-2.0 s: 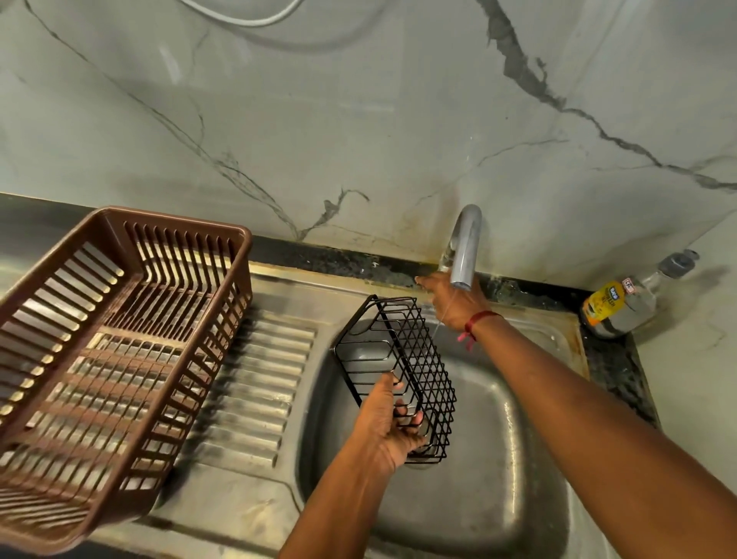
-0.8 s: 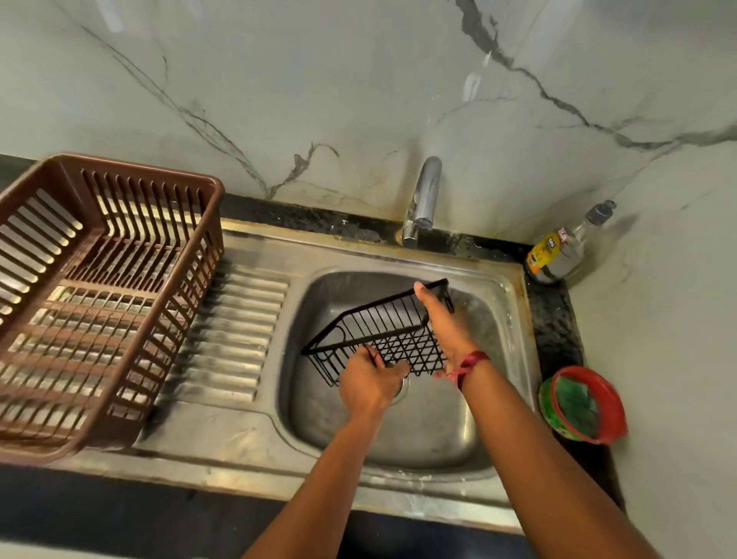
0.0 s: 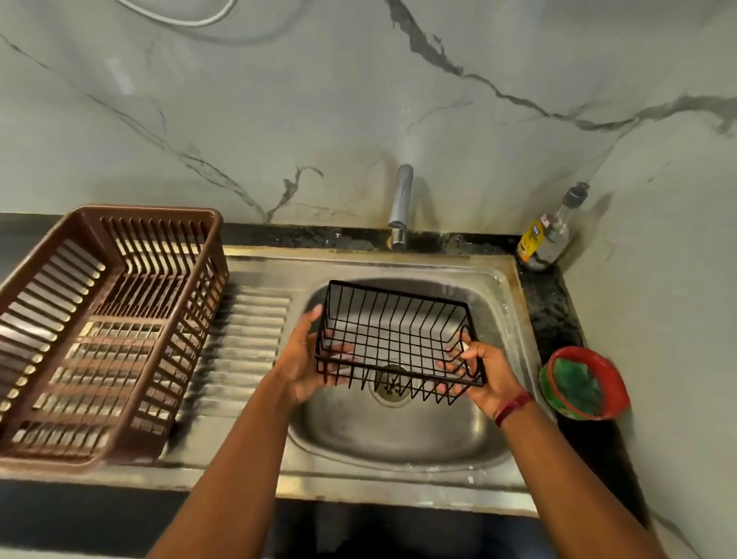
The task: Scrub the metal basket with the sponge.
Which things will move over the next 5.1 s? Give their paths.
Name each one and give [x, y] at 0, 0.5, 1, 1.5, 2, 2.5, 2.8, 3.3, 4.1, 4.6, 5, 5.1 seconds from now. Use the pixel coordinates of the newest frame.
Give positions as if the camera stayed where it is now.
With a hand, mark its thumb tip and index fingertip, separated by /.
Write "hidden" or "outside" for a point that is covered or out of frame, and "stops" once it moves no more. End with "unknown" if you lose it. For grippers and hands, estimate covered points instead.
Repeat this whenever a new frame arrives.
black wire basket: [397, 342] [395, 353] [427, 347] [456, 343] [442, 344] [449, 345] [450, 343] [451, 343] [429, 351] [421, 350] [427, 353] [428, 353]
green sponge: [578, 385] [578, 385] [578, 385] [560, 380] [565, 379] [561, 374] [573, 367] [584, 371] [470, 347] [442, 334] [445, 328] [445, 328]
left hand: [323, 309]/[344, 339] [386, 324]/[346, 326] [455, 349]/[412, 329] [485, 352]/[441, 327] [469, 350]/[429, 327] [478, 354]/[435, 329] [480, 350]/[434, 325] [475, 344]/[431, 324] [423, 345]/[386, 328] [422, 349]/[385, 334] [427, 352]/[390, 336] [426, 353]/[393, 337]
right hand: [461, 357]/[453, 340] [450, 369]/[448, 353] [520, 362]/[511, 352] [571, 388]/[558, 371] [576, 389]/[566, 371] [569, 384]/[566, 372] [592, 376]/[585, 355] [596, 381]/[594, 358] [471, 339]/[478, 345] [441, 335]/[449, 327] [444, 328]/[456, 319] [440, 329]/[453, 319]

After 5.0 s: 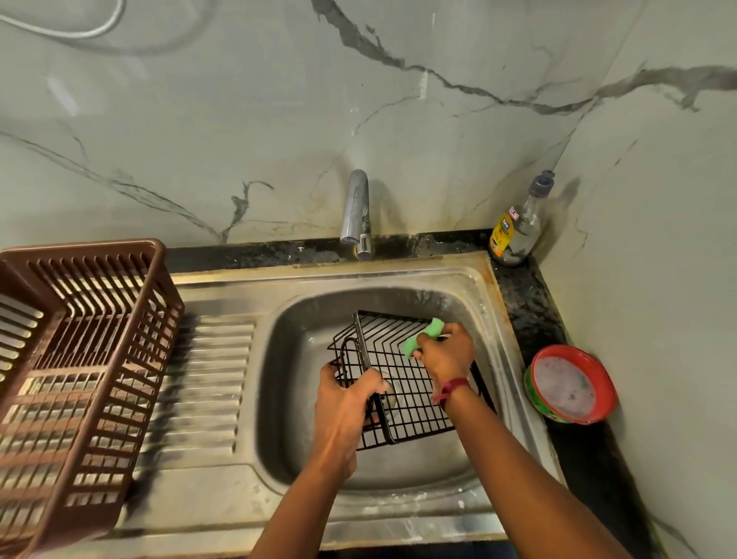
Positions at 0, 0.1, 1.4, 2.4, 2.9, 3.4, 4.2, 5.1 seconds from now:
black wire basket: [397, 379] [398, 378] [415, 381] [403, 364] [404, 363] [403, 357] [378, 343] [367, 346]
green sponge: [423, 337] [422, 337] [384, 339] [342, 345] [329, 347] [325, 376] [344, 395] [383, 366]
left hand: [393, 383]/[358, 361] [393, 384]/[362, 362] [392, 381]/[356, 359] [359, 370]/[347, 342] [336, 369]/[354, 358] [326, 358]/[342, 344] [326, 363]/[319, 325] [328, 370]/[308, 317]
right hand: [419, 340]/[431, 329] [415, 341]/[427, 330] [377, 345]/[387, 334] [348, 362]/[345, 341] [337, 360]/[330, 350] [345, 376]/[324, 373] [353, 388]/[339, 397] [405, 371]/[391, 371]

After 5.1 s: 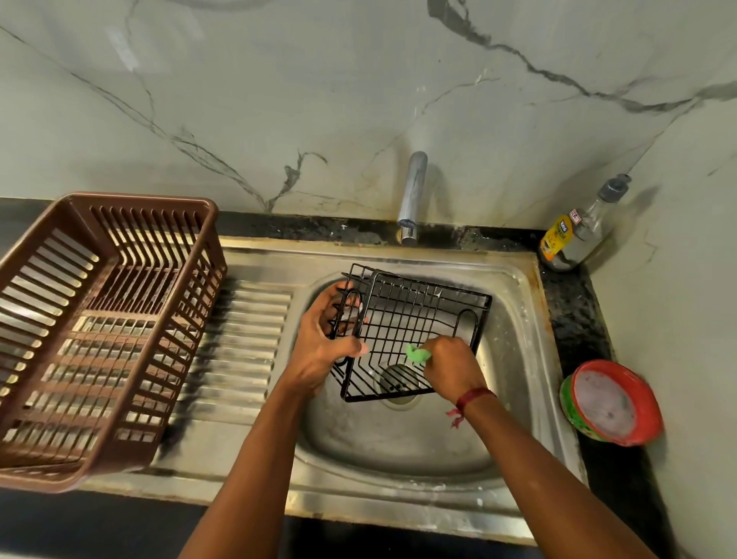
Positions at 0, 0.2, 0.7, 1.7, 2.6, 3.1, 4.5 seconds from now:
green sponge: [417, 355] [391, 366] [418, 374] [435, 328] [432, 348] [443, 374] [438, 332]
left hand: [367, 350]/[349, 295] [373, 351]/[354, 293] [371, 346]/[351, 286] [414, 330]/[362, 287] [408, 334]/[355, 292] [401, 332]/[360, 294] [377, 344]/[358, 316]
right hand: [438, 363]/[423, 361] [412, 367]/[391, 366] [436, 375]/[412, 366] [453, 356]/[444, 348] [445, 340]/[431, 340] [440, 360]/[432, 367] [455, 341]/[437, 332]

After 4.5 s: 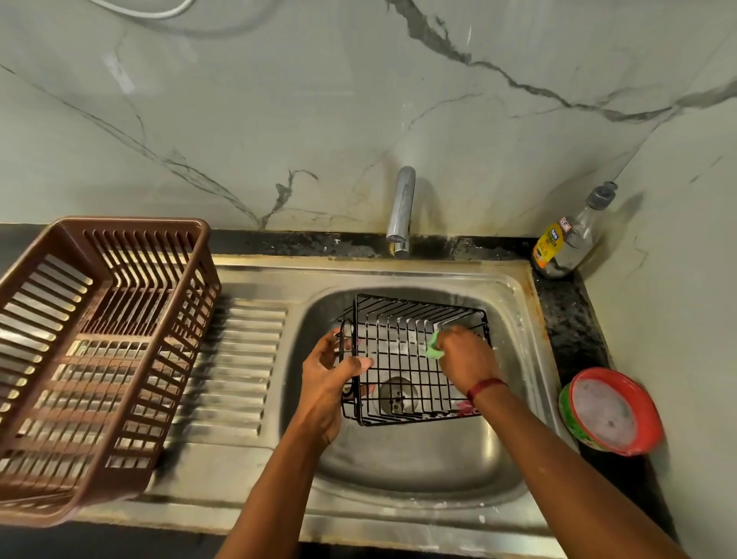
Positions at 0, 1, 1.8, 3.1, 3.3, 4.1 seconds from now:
black wire basket: [409, 358] [402, 357] [413, 386] [386, 366] stops
green sponge: [434, 345] [437, 393] [414, 327] [448, 336] [405, 328] [420, 345]
left hand: [371, 360]/[352, 331] [363, 358]/[345, 333] [331, 353]/[343, 357] [349, 366]/[338, 373] [356, 365]/[344, 373] [360, 356]/[347, 367]
right hand: [451, 353]/[433, 345] [458, 390]/[435, 393] [420, 330]/[415, 319] [460, 353]/[454, 328] [415, 347]/[406, 319] [442, 373]/[423, 338]

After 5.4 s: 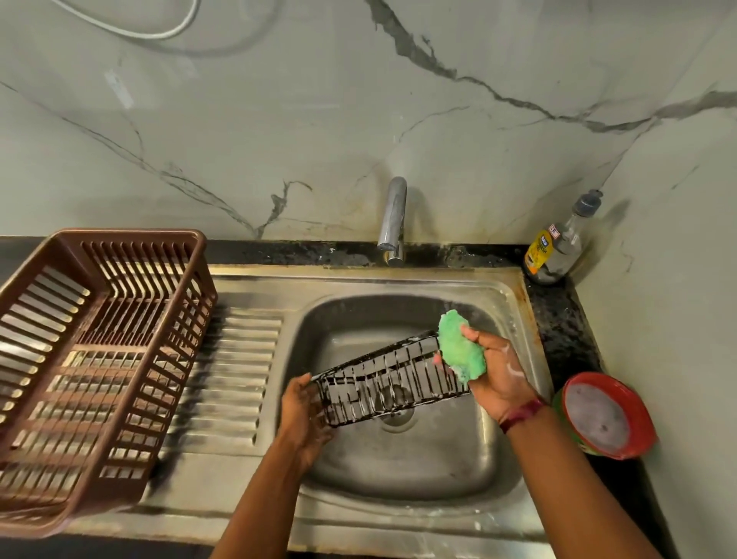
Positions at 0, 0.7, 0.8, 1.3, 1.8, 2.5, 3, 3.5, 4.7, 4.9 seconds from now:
black wire basket: [389, 379] [385, 380] [388, 380] [387, 387] [384, 375] [383, 379] [378, 381] [386, 382] [375, 383] [371, 379]
green sponge: [459, 346] [417, 343] [456, 324] [366, 347] [385, 353] [454, 365] [435, 364] [429, 357] [422, 365] [378, 352]
left hand: [313, 375]/[339, 385] [359, 375]/[358, 388] [352, 384]/[354, 398] [362, 383]/[350, 395] [362, 368]/[344, 385] [350, 383]/[359, 389] [307, 378]/[318, 383] [349, 374]/[311, 366] [346, 373]/[303, 375] [343, 370]/[302, 373]
right hand: [460, 328]/[440, 325] [418, 333]/[414, 336] [454, 321]/[455, 312] [394, 381]/[366, 348] [402, 394]/[384, 356] [459, 351]/[435, 349] [439, 352]/[423, 344] [434, 346]/[429, 344] [433, 389]/[422, 363] [395, 393]/[376, 363]

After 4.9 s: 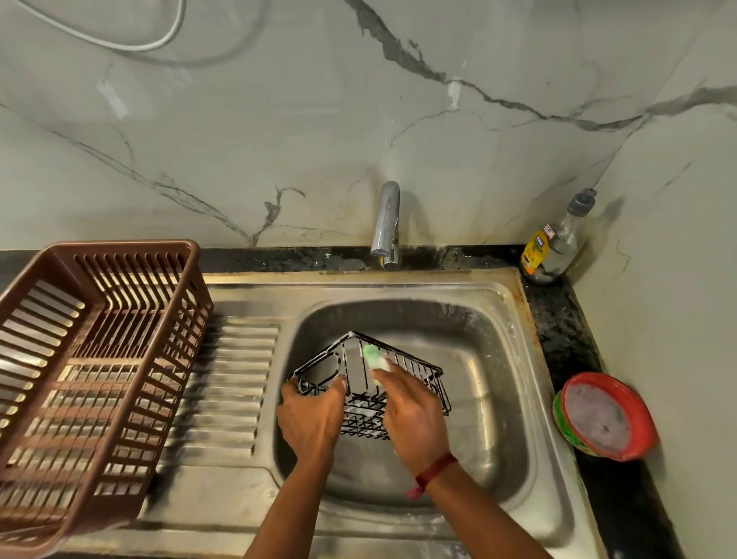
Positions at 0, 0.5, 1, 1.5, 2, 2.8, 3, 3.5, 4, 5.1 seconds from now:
black wire basket: [368, 385] [371, 378] [368, 379] [383, 379] [396, 379] [394, 393] [393, 397] [384, 398] [377, 392] [375, 378]
green sponge: [375, 358] [358, 373] [463, 387] [480, 371] [491, 368] [433, 358] [469, 334] [423, 354] [410, 377] [410, 331]
left hand: [340, 378]/[300, 382] [332, 366]/[295, 374] [308, 374]/[303, 385] [319, 400]/[329, 403] [329, 417]/[334, 406] [358, 393]/[343, 392] [361, 396]/[338, 393] [359, 403]/[329, 397] [354, 394]/[328, 403] [370, 377]/[398, 399]
right hand: [394, 399]/[373, 370] [386, 388]/[366, 370] [468, 384]/[461, 379] [483, 357]/[462, 348] [491, 351]/[475, 341] [436, 348]/[431, 349] [476, 341]/[475, 327] [444, 385]/[423, 359] [438, 406]/[414, 382] [426, 349]/[414, 335]

